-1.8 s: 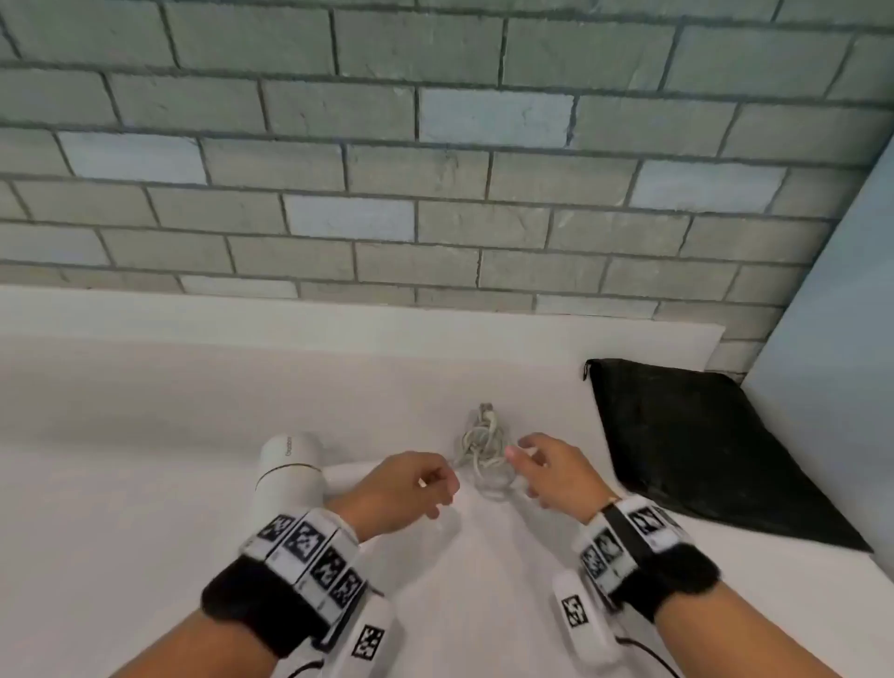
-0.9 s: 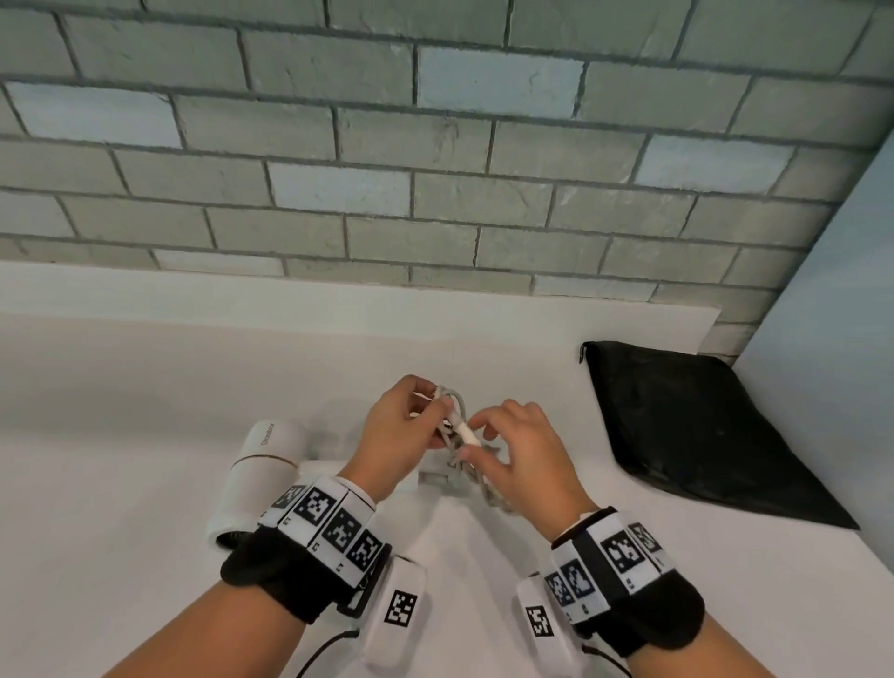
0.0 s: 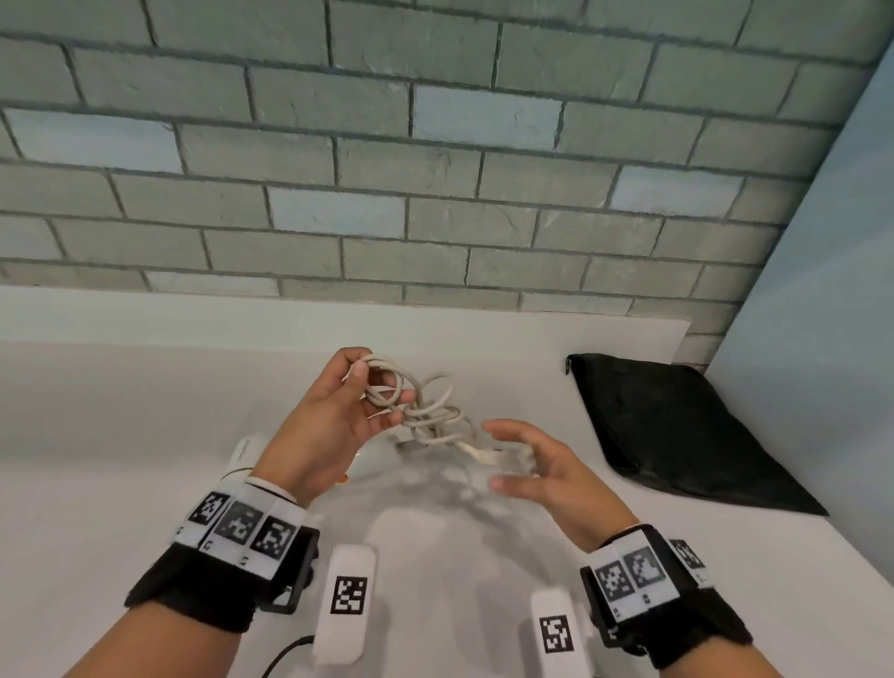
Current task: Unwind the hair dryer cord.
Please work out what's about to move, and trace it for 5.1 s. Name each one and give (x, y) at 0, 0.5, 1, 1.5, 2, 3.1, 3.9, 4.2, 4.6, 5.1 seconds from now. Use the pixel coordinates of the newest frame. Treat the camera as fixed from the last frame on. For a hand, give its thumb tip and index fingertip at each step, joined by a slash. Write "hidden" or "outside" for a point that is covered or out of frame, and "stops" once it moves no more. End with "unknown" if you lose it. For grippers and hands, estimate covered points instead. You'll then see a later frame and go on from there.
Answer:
hair dryer power cord with plug: (426, 412) (419, 444) (473, 428) (481, 425) (447, 416) (486, 475) (480, 485) (501, 492) (500, 489) (507, 460)
left hand: (362, 359)/(376, 362) (412, 359)/(419, 369) (454, 455)/(439, 458) (399, 425)/(408, 440) (353, 364)/(356, 391) (420, 395)/(430, 414) (464, 406)/(457, 417) (494, 425)/(488, 433) (471, 400)/(465, 450) (425, 360)/(435, 384)
right hand: (487, 487)/(480, 433) (437, 456)/(430, 408) (488, 420)/(470, 420) (517, 417)/(500, 401) (550, 405)/(528, 412) (583, 369)/(569, 358) (526, 400)/(486, 400) (515, 418)/(509, 421) (517, 428)/(517, 439) (543, 443)/(538, 457)

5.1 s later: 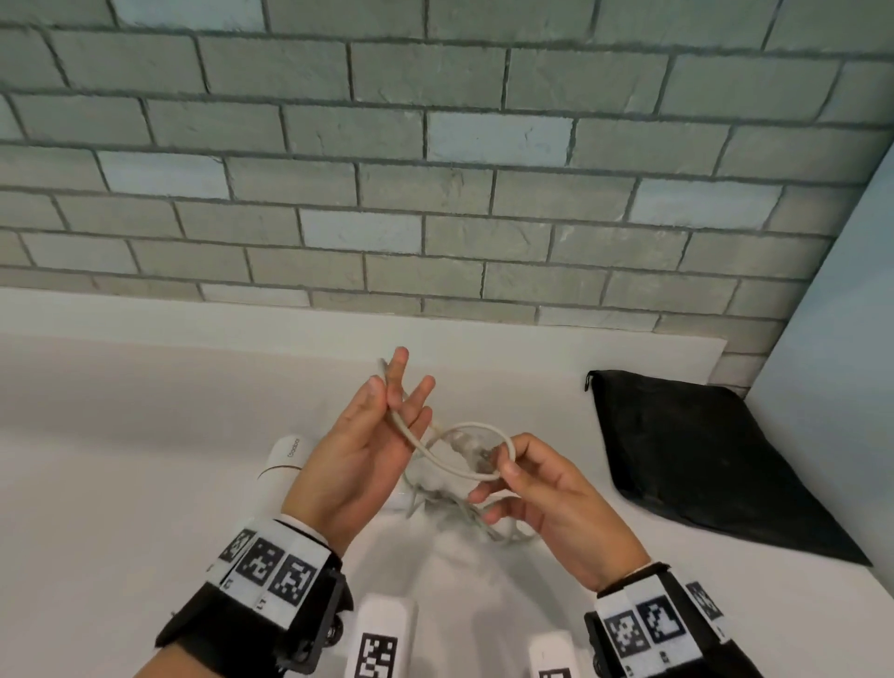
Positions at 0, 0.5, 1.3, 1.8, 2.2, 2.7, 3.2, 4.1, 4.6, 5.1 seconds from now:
hair dryer power cord with plug: (461, 468) (506, 481) (523, 518) (495, 480) (499, 501) (513, 485) (511, 514) (485, 512) (479, 497) (508, 517)
left hand: (381, 371)/(395, 393) (482, 461)/(494, 503) (501, 450)/(465, 444) (455, 398)/(447, 417) (477, 402)/(461, 421) (480, 405)/(471, 433) (503, 401)/(498, 428) (476, 405)/(469, 434) (465, 391)/(456, 418) (493, 398)/(485, 424)
right hand: (499, 455)/(497, 469) (581, 349)/(569, 349) (479, 472)/(484, 483) (489, 427)/(479, 431) (493, 410)/(486, 415) (590, 411)/(573, 424) (534, 423)/(539, 420) (521, 416)/(511, 416) (579, 413)/(570, 415) (496, 448)/(495, 436)

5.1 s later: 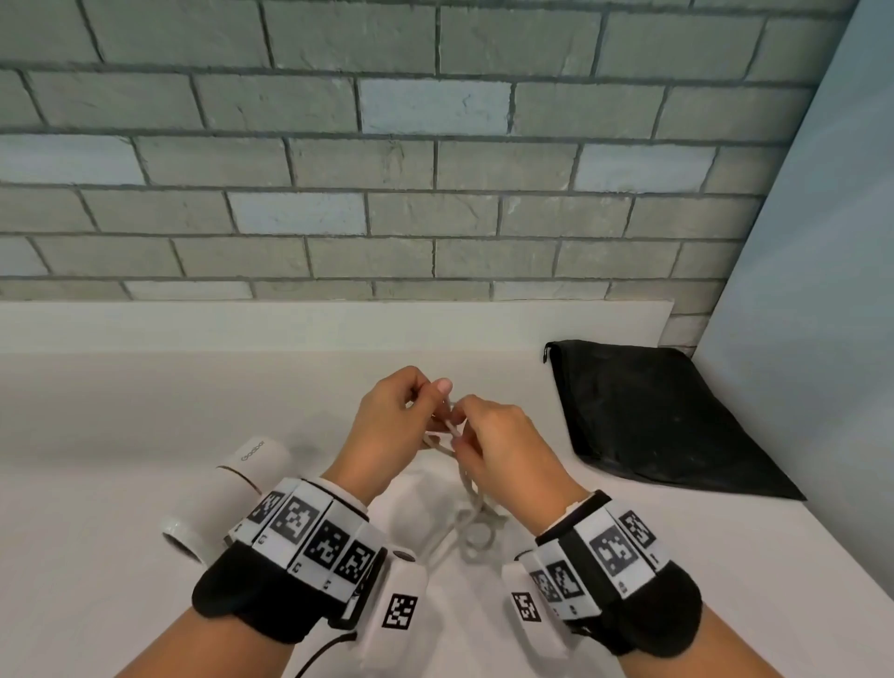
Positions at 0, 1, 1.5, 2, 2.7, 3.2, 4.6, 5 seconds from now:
hair dryer power cord with plug: (467, 496) (491, 454) (479, 483) (464, 472) (461, 467) (431, 449) (463, 434) (459, 458)
left hand: (444, 377)/(437, 404) (432, 387)/(433, 418) (460, 377)/(459, 408) (419, 375)/(422, 403) (408, 361)/(409, 387) (422, 360)/(423, 389) (396, 370)/(390, 399) (432, 369)/(436, 395)
right hand: (450, 428)/(449, 416) (575, 388)/(552, 409) (458, 418)/(448, 379) (606, 362)/(593, 372) (519, 407)/(511, 356) (450, 445)/(435, 425) (629, 336)/(618, 340) (470, 404)/(447, 345)

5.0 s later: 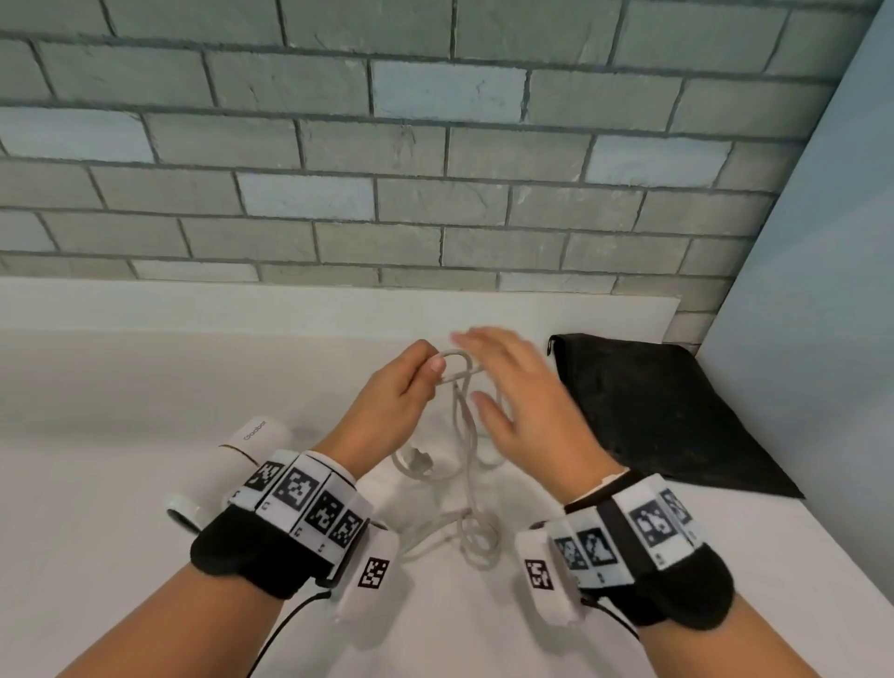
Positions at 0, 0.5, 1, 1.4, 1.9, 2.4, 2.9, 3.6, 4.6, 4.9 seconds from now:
hair dryer power cord with plug: (464, 445) (456, 446) (458, 442) (451, 435) (495, 414) (467, 431) (465, 423) (468, 446) (475, 416) (481, 406)
left hand: (440, 355)/(443, 381) (400, 356)/(406, 381) (415, 330)/(424, 358) (417, 324)/(427, 354) (444, 381)/(456, 416) (455, 350)/(452, 376) (410, 358)/(401, 389) (410, 361)/(410, 387) (458, 403)/(450, 383) (478, 455)/(473, 445)
right hand: (476, 391)/(456, 332) (592, 289)/(579, 292) (525, 370)/(515, 354) (452, 378)/(440, 343) (599, 299)/(608, 269) (462, 397)/(446, 349) (637, 299)/(619, 300) (490, 330)/(504, 342) (500, 347)/(499, 357) (492, 346)/(491, 360)

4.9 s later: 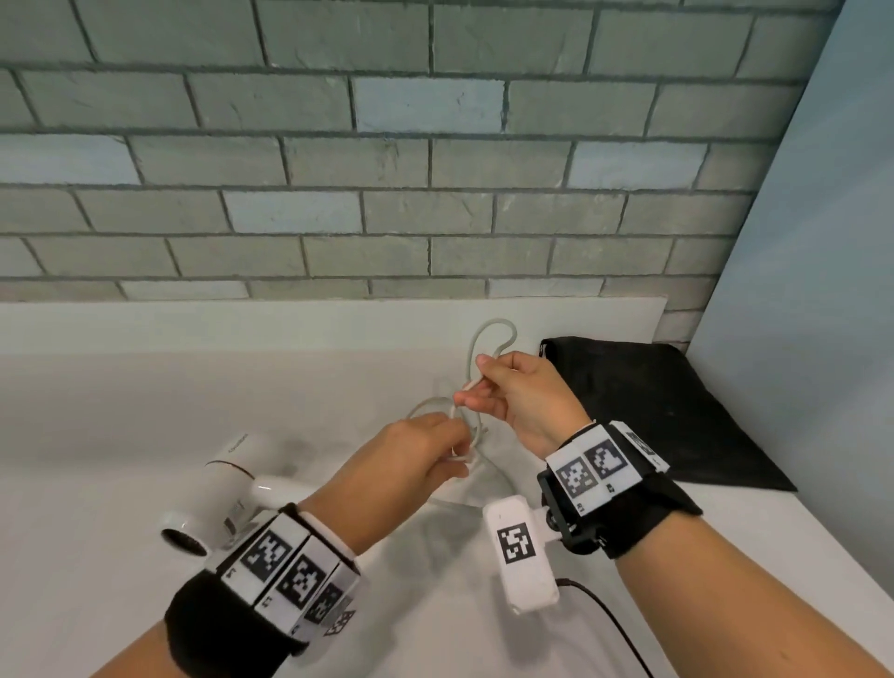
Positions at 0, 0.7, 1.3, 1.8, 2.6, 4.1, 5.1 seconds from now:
hair dryer power cord with plug: (471, 412) (432, 438) (430, 433) (422, 424) (429, 443) (422, 408) (441, 470)
left hand: (470, 461)/(464, 452) (403, 374)/(409, 383) (388, 376)/(395, 387) (332, 361)/(336, 378) (399, 375)/(400, 392) (346, 360)/(351, 380) (363, 362)/(366, 381)
right hand: (480, 352)/(479, 366) (450, 418)/(448, 419) (520, 370)/(502, 402) (560, 382)/(560, 393) (446, 393)/(440, 390) (641, 316)/(615, 328) (549, 237)/(541, 253)

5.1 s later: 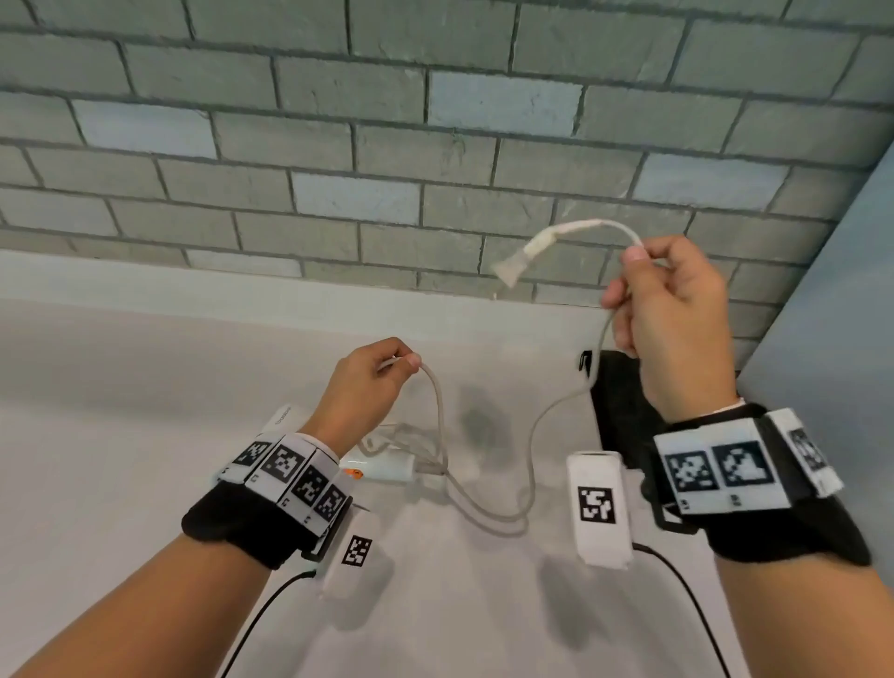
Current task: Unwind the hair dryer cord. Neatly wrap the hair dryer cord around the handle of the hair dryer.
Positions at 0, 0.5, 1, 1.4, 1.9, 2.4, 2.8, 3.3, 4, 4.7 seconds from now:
white hair dryer: (282, 426) (345, 459) (293, 494) (330, 496) (316, 493) (343, 491) (350, 494) (360, 501) (351, 463) (356, 483)
hair dryer power cord with plug: (489, 468) (435, 452) (430, 412) (417, 427) (491, 392) (421, 401) (430, 410) (423, 372) (394, 401) (396, 353)
left hand: (418, 352)/(419, 371) (451, 336)/(444, 355) (422, 378)/(414, 408) (353, 303)/(343, 352) (325, 291)/(314, 340) (354, 277)/(407, 309) (373, 291)/(427, 270) (409, 303)/(473, 344) (348, 272)/(362, 310) (410, 332)/(415, 360)
right hand: (631, 247)/(622, 262) (467, 389)/(453, 367) (435, 306)/(435, 268) (425, 371)/(450, 389) (585, 356)/(590, 362) (439, 376)/(419, 387) (394, 419)/(406, 443) (443, 292)/(456, 311) (413, 434)/(410, 440) (431, 299)/(417, 288)

